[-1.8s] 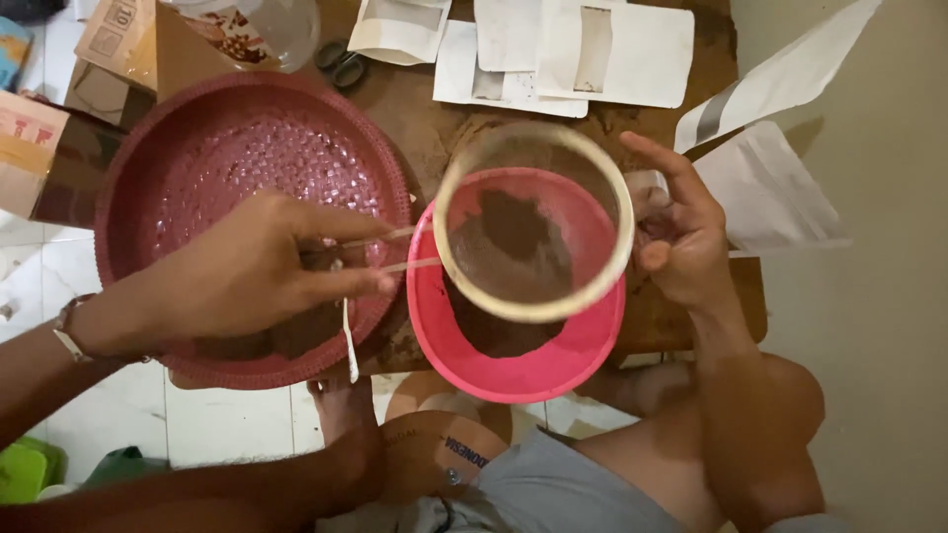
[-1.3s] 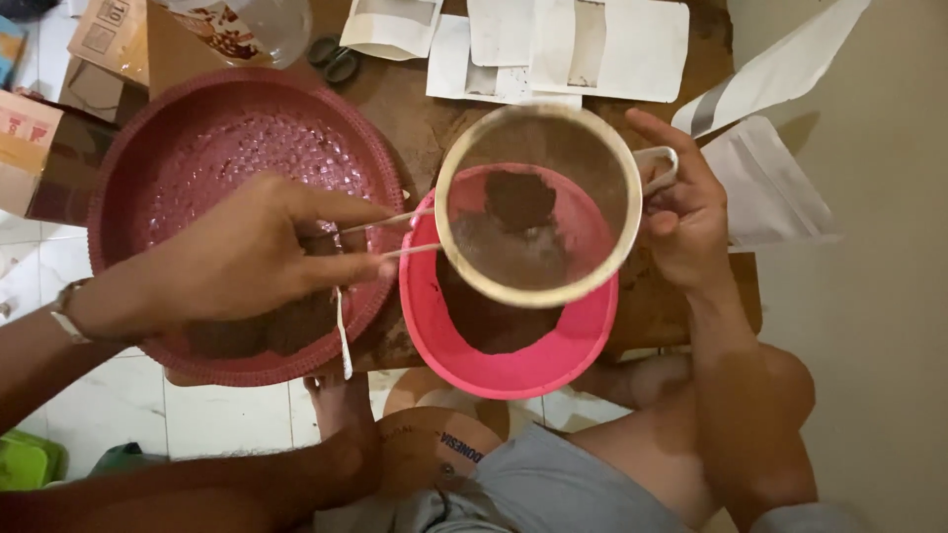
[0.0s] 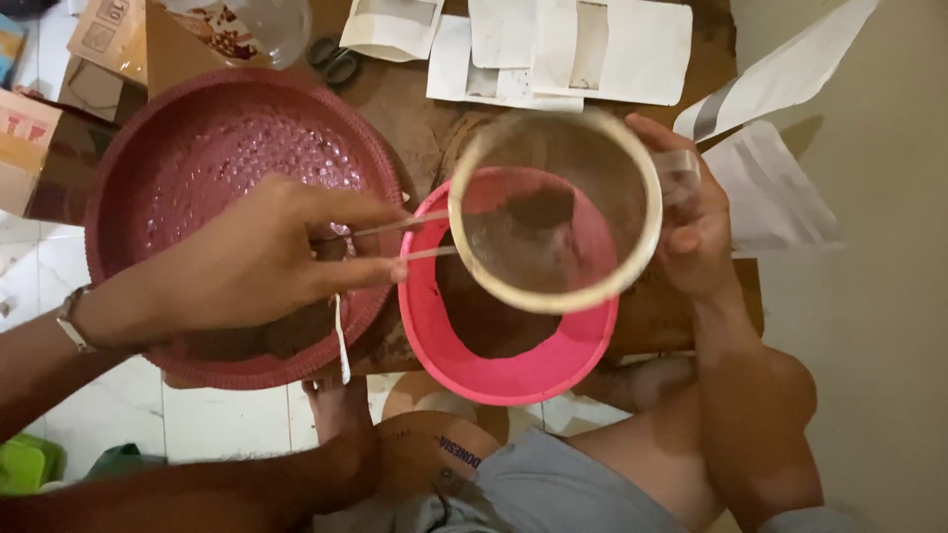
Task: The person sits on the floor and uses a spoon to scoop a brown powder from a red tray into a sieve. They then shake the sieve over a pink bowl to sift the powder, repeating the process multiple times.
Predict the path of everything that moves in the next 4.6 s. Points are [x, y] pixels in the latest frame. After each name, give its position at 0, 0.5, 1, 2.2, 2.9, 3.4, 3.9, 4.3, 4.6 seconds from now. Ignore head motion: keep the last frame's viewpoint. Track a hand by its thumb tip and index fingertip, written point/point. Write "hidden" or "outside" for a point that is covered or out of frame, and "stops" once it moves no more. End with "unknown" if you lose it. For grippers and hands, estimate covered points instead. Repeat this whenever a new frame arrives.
metal mesh sieve: [555, 209] [507, 213] [494, 231] [476, 269] [472, 240] [490, 276] [505, 268] [517, 290] [528, 279]
left hand: [384, 284]/[415, 231] [350, 286]/[381, 233] [342, 300]/[354, 280] [317, 316]/[333, 306] [316, 305]/[348, 278] [324, 327]/[364, 291] [337, 315]/[369, 291] [351, 323]/[333, 329] [360, 316]/[378, 305]
right hand: [691, 251]/[636, 125] [643, 255]/[596, 140] [616, 281]/[580, 150] [573, 311]/[552, 172] [578, 307]/[550, 176] [560, 272]/[565, 162] [623, 316]/[577, 164] [627, 317]/[589, 160] [608, 274]/[592, 167]

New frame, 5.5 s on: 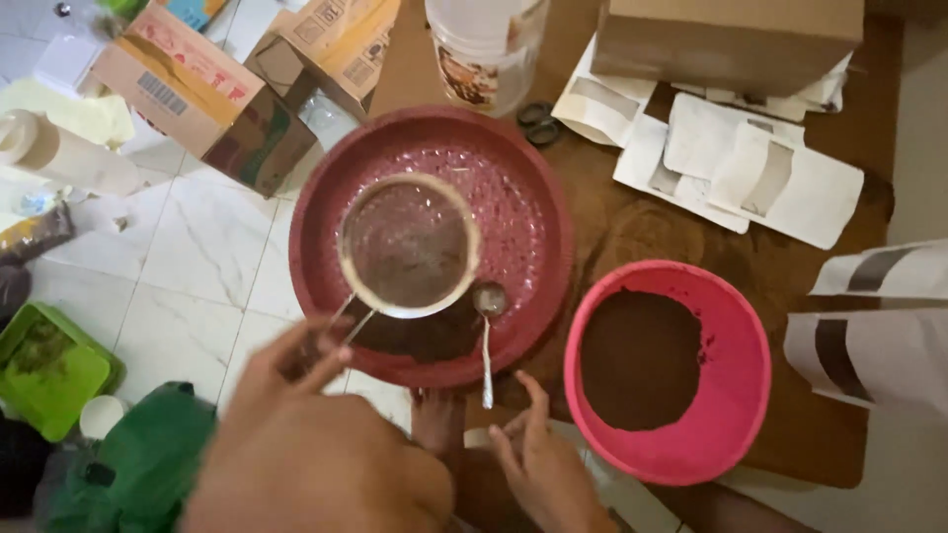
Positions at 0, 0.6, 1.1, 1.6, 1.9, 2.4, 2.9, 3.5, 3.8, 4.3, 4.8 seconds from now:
metal mesh sieve: [409, 246] [347, 256] [342, 270] [386, 262] [385, 264] [355, 263] [371, 255] [380, 261] [361, 256] [380, 257] [382, 255]
metal spoon: [486, 341] [478, 317] [450, 303] [411, 265] [412, 237] [441, 275] [446, 246] [476, 266] [446, 304] [434, 254] [484, 301]
left hand: [347, 362]/[349, 326] [325, 366]/[322, 338] [325, 376]/[319, 351] [357, 366]/[353, 336] [354, 367]/[352, 338] [332, 365]/[328, 338] [344, 356]/[341, 328] [351, 359]/[348, 333] [338, 357]/[333, 333] [353, 357]/[350, 331] [354, 354]/[351, 328]
right hand: [496, 436]/[527, 376] [499, 375]/[507, 330] [486, 352]/[476, 310] [471, 340]/[464, 326] [477, 318]/[462, 285] [479, 314]/[470, 285] [494, 316]/[484, 271] [523, 318]/[516, 288] [489, 352]/[476, 326] [492, 349]/[474, 316] [519, 367]/[517, 339]

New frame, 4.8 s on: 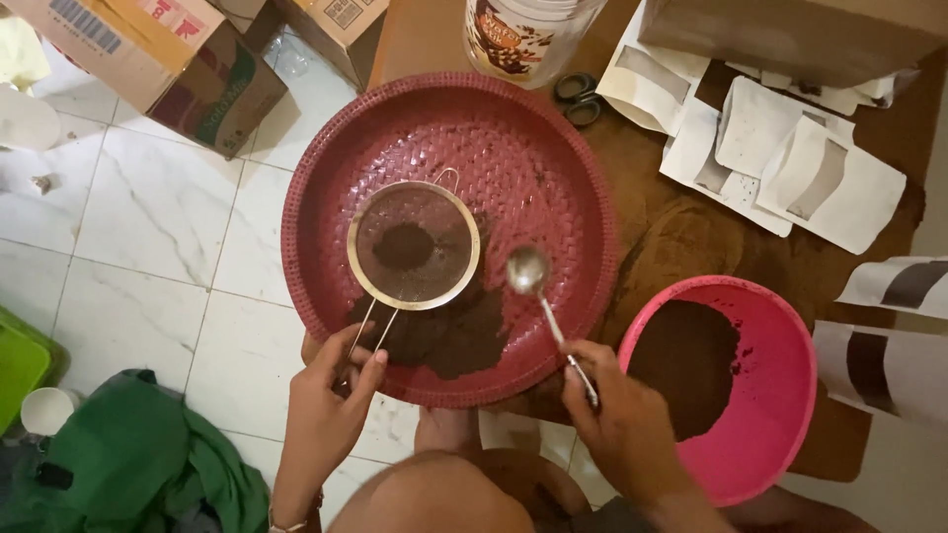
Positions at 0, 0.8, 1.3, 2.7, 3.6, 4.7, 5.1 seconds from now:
metal mesh sieve: [413, 246] [630, 266] [784, 329] [853, 356] [879, 372] [893, 382] [887, 401]
metal spoon: [551, 318] [581, 398] stops
left hand: [384, 361]/[376, 329] [510, 348]/[517, 294] [633, 352]/[616, 324] [687, 380]/[702, 328] [718, 394]/[728, 342] [725, 398]/[741, 350] [721, 405]/[739, 365]
right hand: [571, 382]/[570, 350] [670, 473]/[655, 409] [924, 389]/[943, 324] outside outside outside outside

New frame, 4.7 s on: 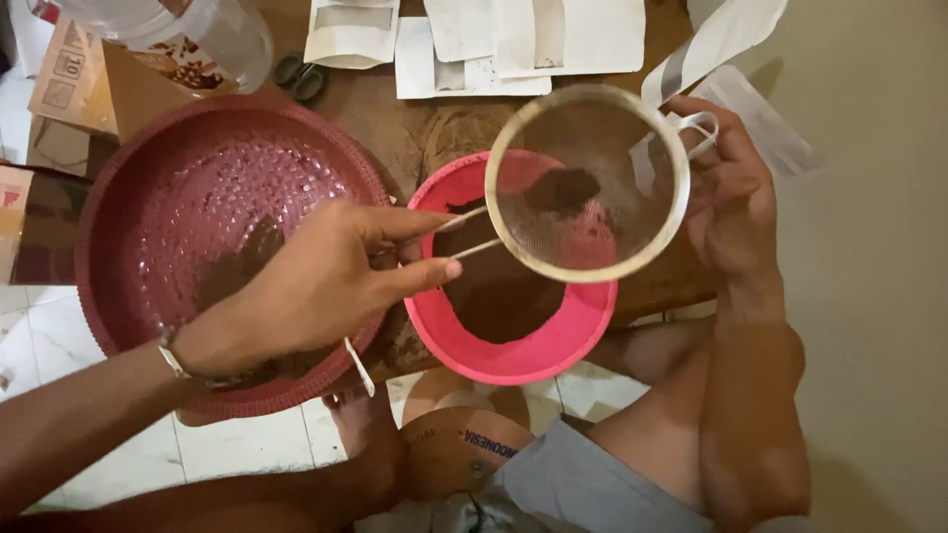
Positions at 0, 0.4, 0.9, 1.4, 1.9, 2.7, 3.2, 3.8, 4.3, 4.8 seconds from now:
metal mesh sieve: [587, 184] [596, 204] [574, 201] [540, 176] [520, 198] [489, 202] [486, 242] [461, 236] [465, 245] [457, 229]
left hand: [443, 277]/[459, 227] [448, 285]/[465, 241] [422, 278]/[444, 234] [399, 277]/[411, 226] [374, 290]/[399, 237] [349, 298]/[367, 256] [336, 318]/[351, 302] [322, 323]/[352, 288] [324, 323]/[331, 307] [320, 319]/[332, 299]
right hand: [765, 184]/[681, 108] [759, 190]/[677, 106] [739, 204]/[666, 114] [693, 204]/[633, 118] [656, 205]/[606, 119] [611, 225]/[568, 131] [571, 217]/[554, 135] [574, 251]/[533, 151] [561, 264]/[531, 153] [573, 275]/[531, 159]

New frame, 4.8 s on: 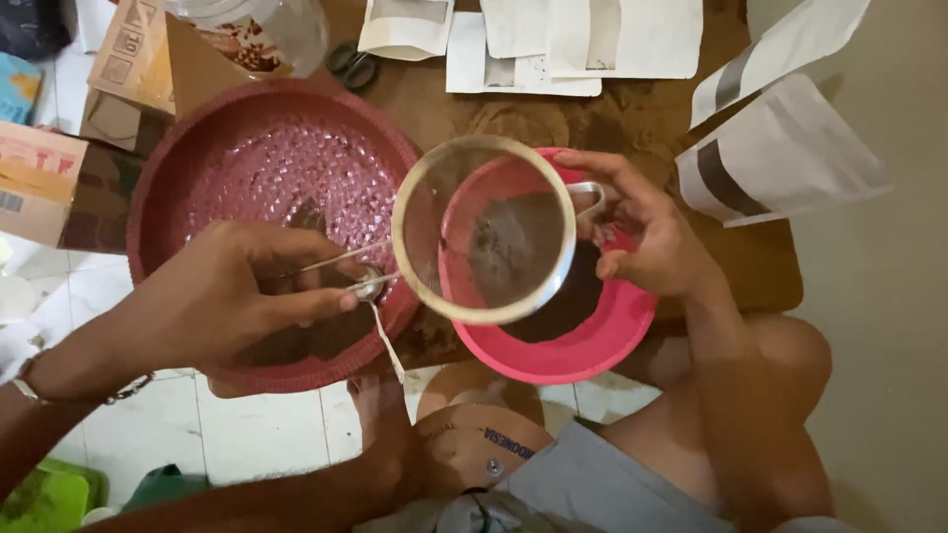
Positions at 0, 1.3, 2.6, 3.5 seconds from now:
metal mesh sieve: [483, 230] [189, 281] [246, 292] [215, 294]
metal spoon: [381, 327] [344, 342] [173, 305] [234, 299]
left hand: [341, 313]/[353, 294] [191, 409]/[201, 383] [238, 408]/[242, 383] [219, 407]/[220, 384]
right hand: [602, 285]/[563, 162] [421, 396]/[415, 402] [337, 347]/[322, 314] [379, 355]/[371, 328]

